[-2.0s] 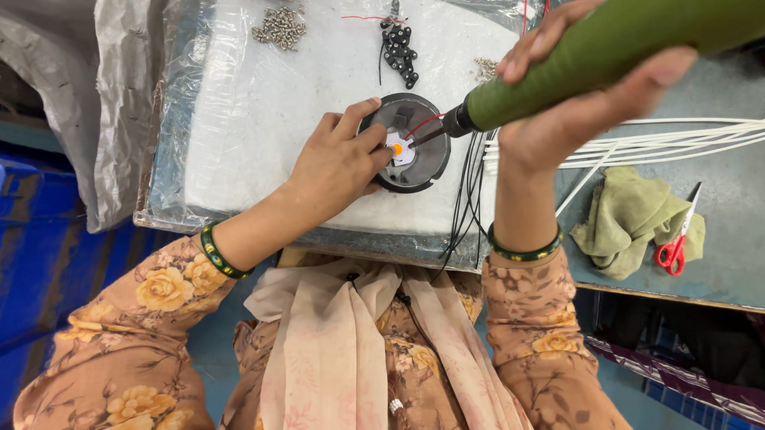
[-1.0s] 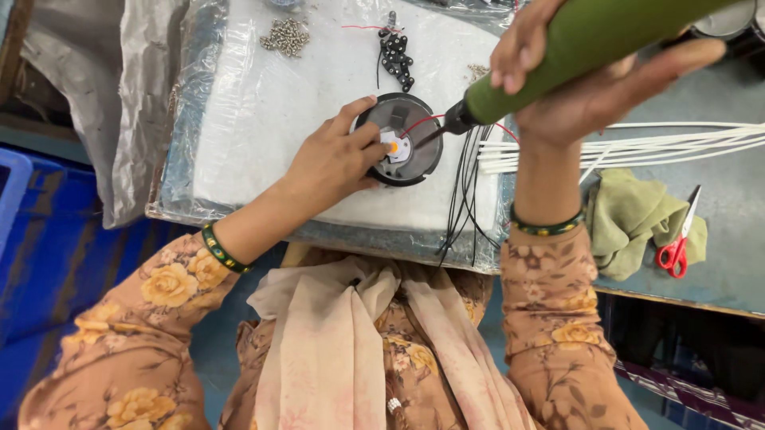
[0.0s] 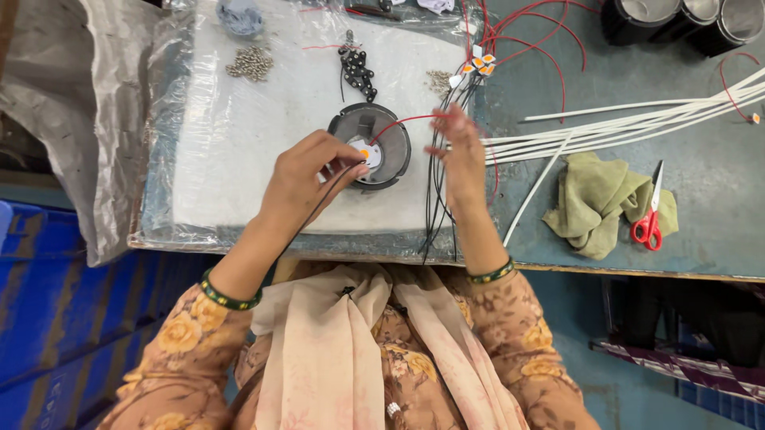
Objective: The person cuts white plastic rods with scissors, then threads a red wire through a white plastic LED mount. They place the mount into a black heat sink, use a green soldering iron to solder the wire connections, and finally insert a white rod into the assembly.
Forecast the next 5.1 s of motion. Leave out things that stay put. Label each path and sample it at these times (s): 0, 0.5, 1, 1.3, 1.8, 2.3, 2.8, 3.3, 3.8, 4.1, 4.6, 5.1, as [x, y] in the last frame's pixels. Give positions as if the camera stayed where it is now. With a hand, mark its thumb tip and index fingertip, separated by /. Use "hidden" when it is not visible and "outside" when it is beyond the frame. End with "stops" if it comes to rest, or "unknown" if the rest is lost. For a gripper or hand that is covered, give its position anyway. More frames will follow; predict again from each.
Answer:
black finned heat sink: [371, 146] [371, 146] [371, 146] [375, 154] [377, 167] [371, 163] [371, 163] [371, 162] [372, 163] [381, 164] [337, 145] [298, 159]
red and black LED lead wires: [418, 117] [403, 131] [431, 95] [391, 161] [309, 105] [314, 112] [316, 115] [313, 113] [315, 108] [320, 97] [266, 109] [336, 161]
left hand: [367, 171]/[359, 156] [432, 122]/[424, 111] [437, 117]/[447, 113] [391, 148]/[380, 140] [347, 181]/[345, 177] [335, 201]/[335, 195] [334, 209]/[337, 201] [335, 203]/[341, 193] [340, 202]/[338, 199] [350, 191]/[349, 189] [335, 196]/[326, 182] [290, 175]/[297, 162]
right hand: [461, 118]/[448, 103] [416, 106]/[399, 89] [478, 151]/[477, 123] [367, 210]/[386, 178] [374, 215]/[386, 197] [368, 215]/[382, 196] [365, 213]/[381, 195] [363, 213]/[380, 194] [365, 214]/[381, 195] [365, 215]/[380, 197] [340, 197]/[368, 150] [367, 186]/[365, 161]

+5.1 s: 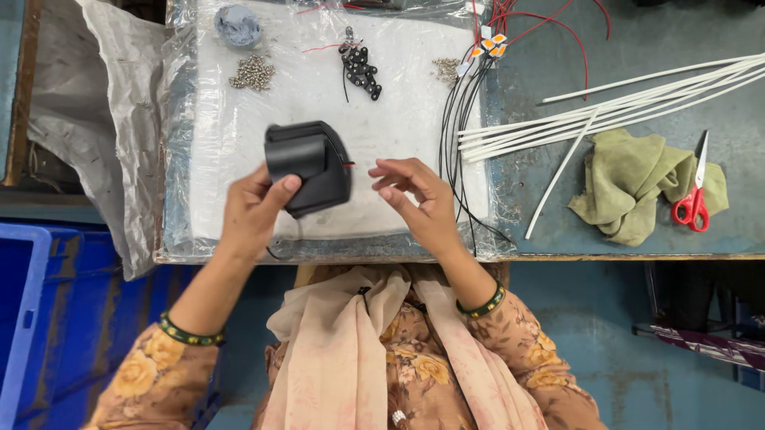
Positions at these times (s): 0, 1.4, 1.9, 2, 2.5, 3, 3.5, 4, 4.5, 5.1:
black finned heat sink: [307, 167] [387, 186] [388, 197] stops
red and black LED lead wires: [348, 164] [450, 187] [389, 175] [400, 172] [530, 166] [569, 204] [574, 206] [592, 214] [599, 220] [490, 221]
white plastic sleeve tube: [559, 171] [559, 171] [559, 171] [559, 171] outside outside outside outside outside outside
left hand: [302, 182]/[309, 168] [390, 226]/[381, 176] [391, 200]/[394, 199] [400, 188]/[413, 187] [521, 180]/[549, 158] [546, 216]/[573, 193] [551, 217]/[580, 193] [557, 228]/[597, 206] [559, 232]/[608, 210] [424, 251]/[428, 210]
right hand: [380, 188]/[376, 162] [537, 140]/[522, 117] [586, 135]/[585, 146] [543, 184]/[558, 196] [725, 169]/[703, 152] outside outside outside outside [687, 208]/[696, 192]

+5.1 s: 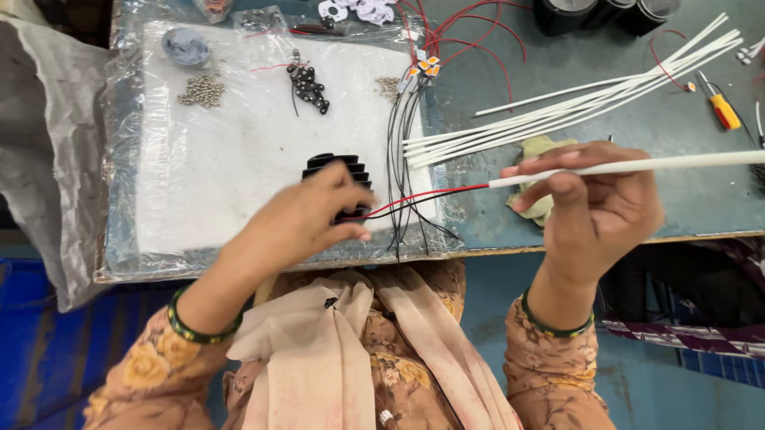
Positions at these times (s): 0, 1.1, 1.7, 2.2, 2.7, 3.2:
black finned heat sink: [337, 183] [327, 192] [329, 196] [341, 225] [319, 173] [330, 181]
red and black LED lead wires: [421, 197] [455, 144] [366, 66] [419, 92] hidden hidden
white plastic sleeve tube: [628, 166] [396, 176] [355, 148] [389, 122] hidden hidden
left hand: [372, 238]/[373, 201] [317, 210]/[320, 184] [368, 98]/[377, 77] [412, 123]/[408, 109] [511, 152]/[511, 152] [560, 206]/[569, 207]
right hand: [564, 166]/[572, 156] [336, 216]/[351, 205] [336, 214]/[353, 198] [354, 205]/[361, 190] [363, 219]/[374, 194] [385, 227]/[392, 222]

